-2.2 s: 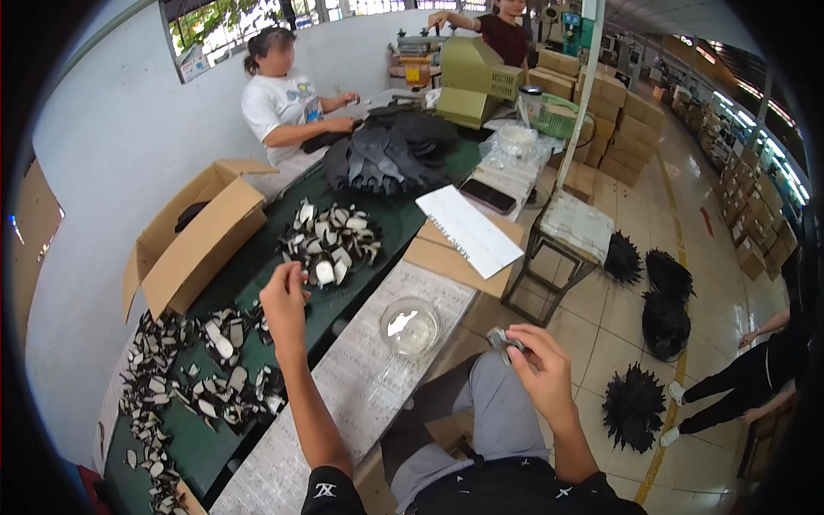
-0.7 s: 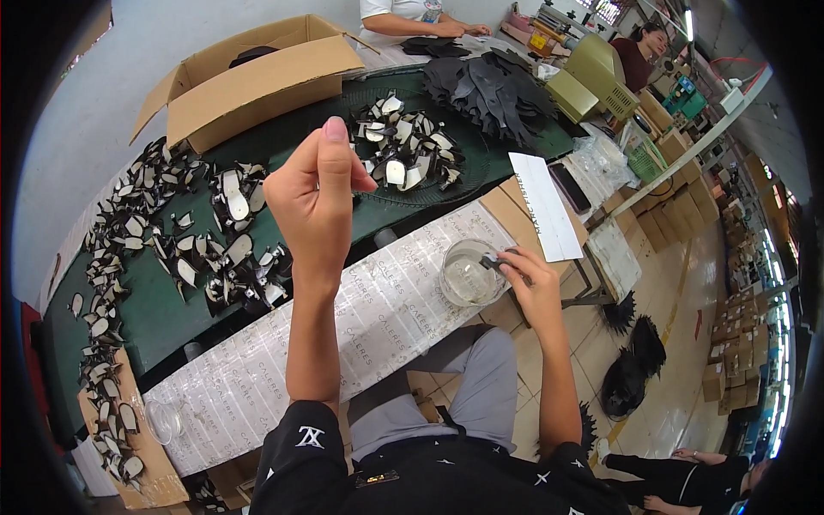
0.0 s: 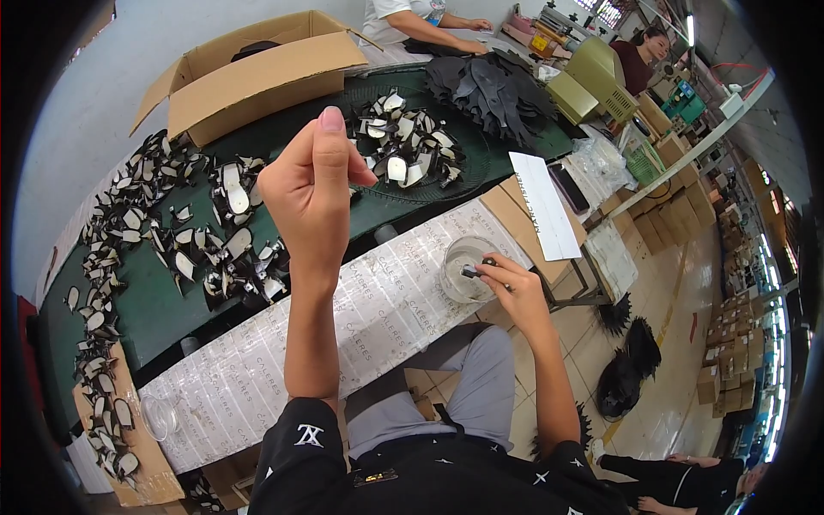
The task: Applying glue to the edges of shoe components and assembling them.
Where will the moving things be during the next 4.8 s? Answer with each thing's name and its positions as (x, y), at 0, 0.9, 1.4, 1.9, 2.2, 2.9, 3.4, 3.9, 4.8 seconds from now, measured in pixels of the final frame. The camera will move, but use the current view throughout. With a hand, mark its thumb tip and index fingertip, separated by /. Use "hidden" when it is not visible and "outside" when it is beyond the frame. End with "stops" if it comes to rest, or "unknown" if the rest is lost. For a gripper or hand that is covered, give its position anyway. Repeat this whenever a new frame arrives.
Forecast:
small gray glue brush: (472, 272) (521, 269) (521, 270) (518, 281) (537, 270) (509, 259) (521, 297) (538, 330) (510, 360)
left hand: (330, 114)/(359, 165) (334, 114)/(362, 166) (340, 114)/(367, 166) (340, 113)/(366, 163) (344, 109)/(370, 165) (268, 259)/(243, 236) (286, 254)/(270, 243) (329, 297)/(318, 282) (433, 361)/(430, 335)
right hand: (488, 280)/(484, 266) (535, 271)/(532, 261) (537, 278)/(537, 266) (528, 294)/(529, 281) (547, 289)/(550, 275) (509, 285)/(517, 264) (527, 308)/(526, 290) (552, 341)/(550, 325) (527, 368)/(529, 354)

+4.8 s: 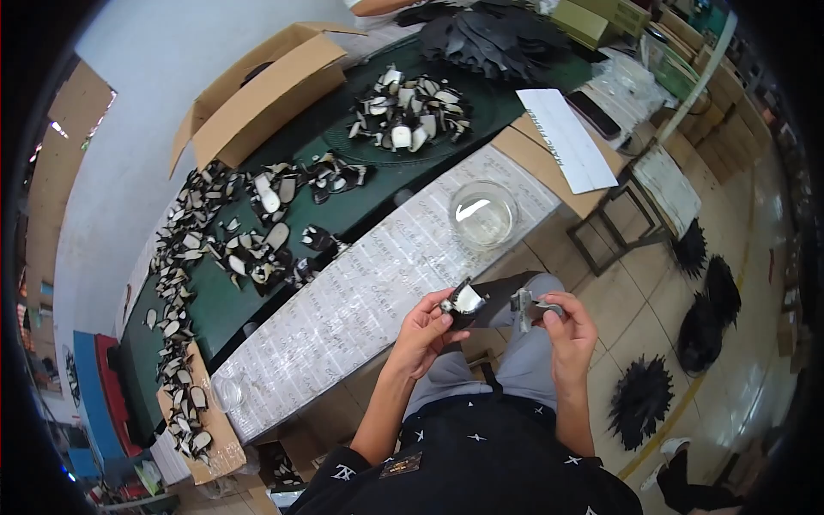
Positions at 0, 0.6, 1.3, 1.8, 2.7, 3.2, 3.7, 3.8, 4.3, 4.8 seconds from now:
small gray glue brush: (528, 306) (515, 318) (521, 327) (511, 320) (531, 311) (511, 313) (531, 317) (526, 319) (508, 323) (535, 315)
black and white shoe heel: (465, 303) (494, 311) stops
left hand: (449, 313)/(452, 288) (481, 319)/(487, 305) (476, 319)/(482, 308) (480, 324)/(482, 311) (475, 323)/(480, 313) (479, 326)/(481, 315) (475, 321)/(480, 315) (474, 319)/(480, 314) stops
right hand: (548, 315)/(549, 299) (524, 337)/(532, 321) (537, 329)/(537, 314) (523, 332)/(527, 316) (539, 322)/(545, 306) (519, 327)/(523, 310) (539, 323)/(544, 306) (534, 326)/(539, 308) (517, 332)/(521, 314) (542, 324)/(548, 309)

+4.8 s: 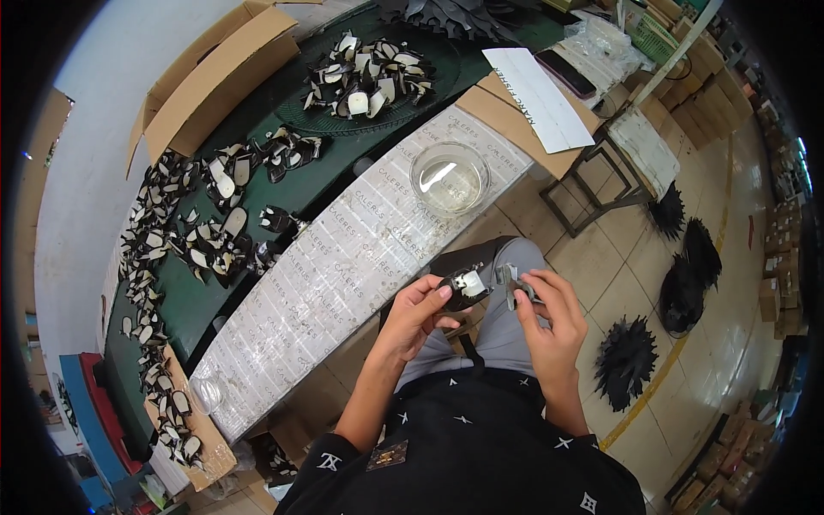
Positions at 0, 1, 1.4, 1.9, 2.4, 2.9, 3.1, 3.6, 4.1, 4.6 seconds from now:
small gray glue brush: (514, 285) (524, 289) (512, 283) (510, 285) (511, 284) (533, 288) (526, 277) (483, 289) (498, 297) (492, 290)
black and white shoe heel: (465, 287) (416, 358) (431, 206) hidden hidden hidden hidden hidden hidden hidden
black and white shoe heel: (274, 219) (274, 219) (274, 219) (272, 223) (274, 193) (436, 280) (457, 278) (459, 282) (463, 283) (466, 286)
left hand: (446, 287)/(454, 287) (401, 330)/(426, 333) (408, 203)/(417, 192) (274, 227)/(260, 227) (280, 205)/(278, 202) (434, 300)/(433, 277) (448, 295)/(452, 283) (453, 293)/(459, 286) (452, 294)/(457, 286) (458, 299)/(461, 290)
right hand: (522, 295)/(528, 277) (540, 286)/(534, 278) (526, 281)/(520, 276) (525, 282)/(519, 277) (526, 281)/(521, 276) (552, 287)/(548, 276) (541, 288)/(544, 271) (496, 307)/(500, 291) (515, 299)/(512, 282) (507, 304)/(510, 286)

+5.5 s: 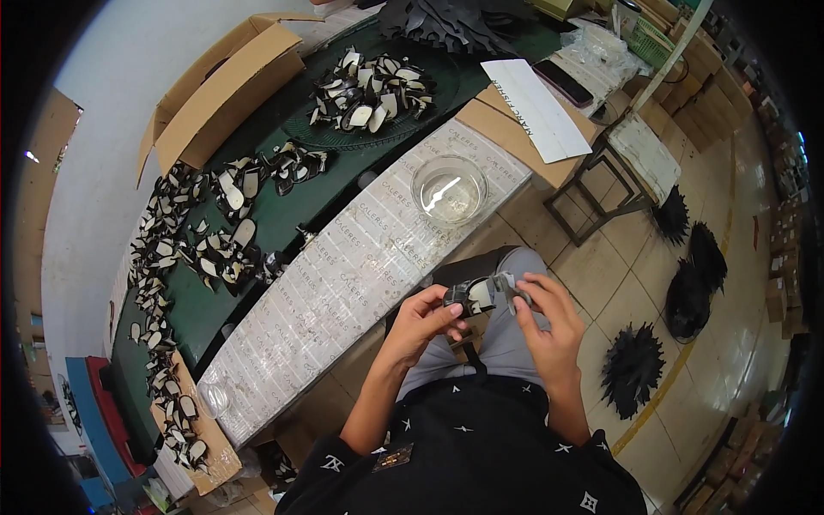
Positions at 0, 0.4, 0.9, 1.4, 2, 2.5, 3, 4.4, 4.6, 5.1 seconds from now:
small gray glue brush: (509, 291) (514, 301) (498, 306) (509, 296) (525, 293) (511, 297) (543, 299) (500, 300) (492, 297) (504, 299)
black and white shoe heel: (470, 297) (471, 295) (467, 294) (470, 293) (471, 293) (473, 295) (500, 353) hidden hidden hidden
left hand: (458, 307)/(461, 302) (454, 304)/(457, 301) (455, 302)/(459, 298) (453, 298)/(459, 297) (452, 298)/(459, 297) (454, 300)/(461, 297) (463, 352)/(484, 348) (274, 198)/(252, 184) (263, 203)/(245, 195) (252, 208)/(247, 204)
right hand: (520, 302)/(525, 285) (526, 307)/(529, 288) (507, 313)/(510, 294) (518, 310)/(526, 293) (528, 307)/(537, 291) (519, 315)/(526, 298) (560, 302)/(561, 289) (514, 297)/(507, 291) (508, 294)/(500, 287) (520, 299)/(513, 295)

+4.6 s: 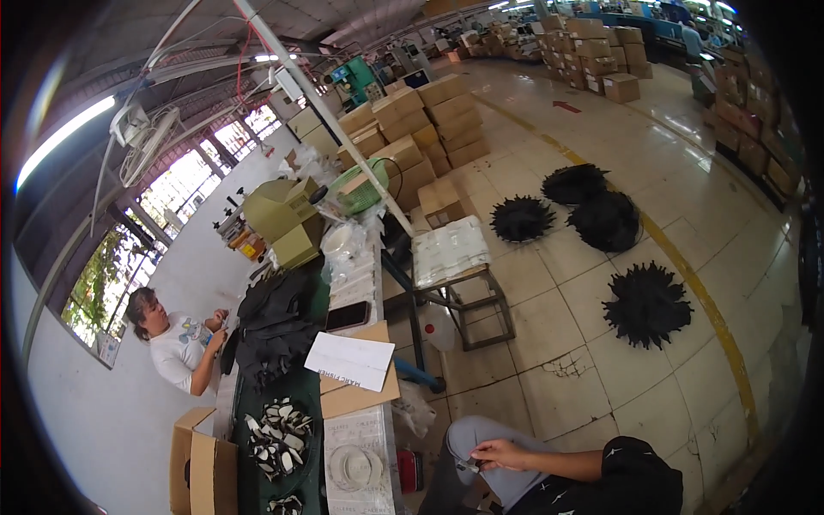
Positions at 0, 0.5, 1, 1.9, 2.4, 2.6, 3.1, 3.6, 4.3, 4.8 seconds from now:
small gray glue brush: (472, 465) (480, 458) (482, 456) (477, 458) (421, 480) (410, 498) (409, 502) (423, 489) (411, 492) (419, 481)
black and white shoe heel: hidden outside (357, 507) (383, 514) (409, 500) (407, 497) (413, 500) (417, 497) stops
left hand: outside outside (368, 507)/(360, 510) outside/(371, 512) (406, 512)/(403, 501) (401, 511)/(400, 497) (410, 510)/(406, 497) stops
right hand: (477, 453)/(471, 454) (486, 447)/(482, 448) (487, 445)/(483, 446) (482, 446)/(477, 447) (434, 471)/(424, 464) (425, 496)/(410, 488) (431, 503)/(415, 496) (432, 484)/(422, 478) (427, 492)/(413, 487) (432, 480)/(418, 474)

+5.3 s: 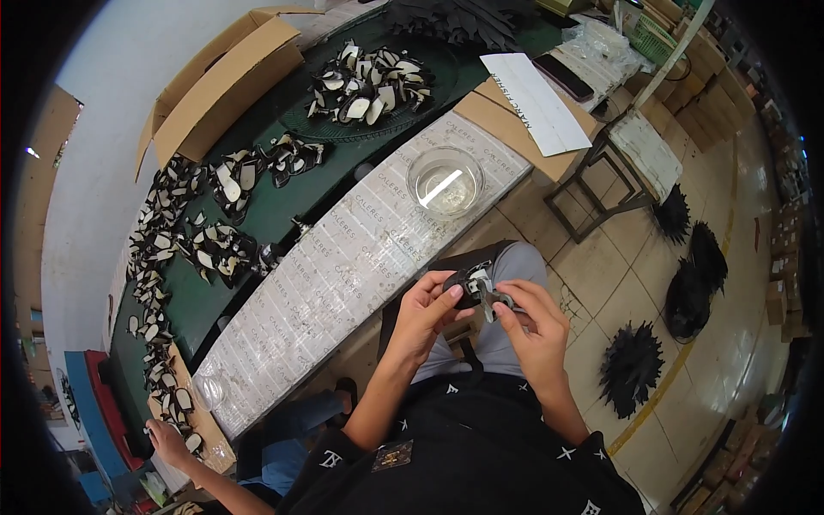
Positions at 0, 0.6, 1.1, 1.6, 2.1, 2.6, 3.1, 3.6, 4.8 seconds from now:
small gray glue brush: (492, 297) (513, 283) (513, 296) (504, 302) (510, 302) stops
black and white shoe heel: (469, 283) (471, 281) (465, 306) (471, 242) hidden hidden hidden hidden hidden
left hand: (457, 289)/(460, 275) (450, 282)/(458, 275) (447, 306)/(464, 279) (446, 241)/(449, 215) (157, 343)/(167, 311) (202, 388)/(212, 371) (166, 434)/(162, 423) (268, 452)/(263, 453) (245, 286)/(235, 286)
right hand: (502, 306)/(505, 286) (524, 296)/(529, 278) (528, 296)/(524, 288) (519, 298)/(515, 291) (524, 300)/(521, 293) (524, 295)/(520, 288) stops

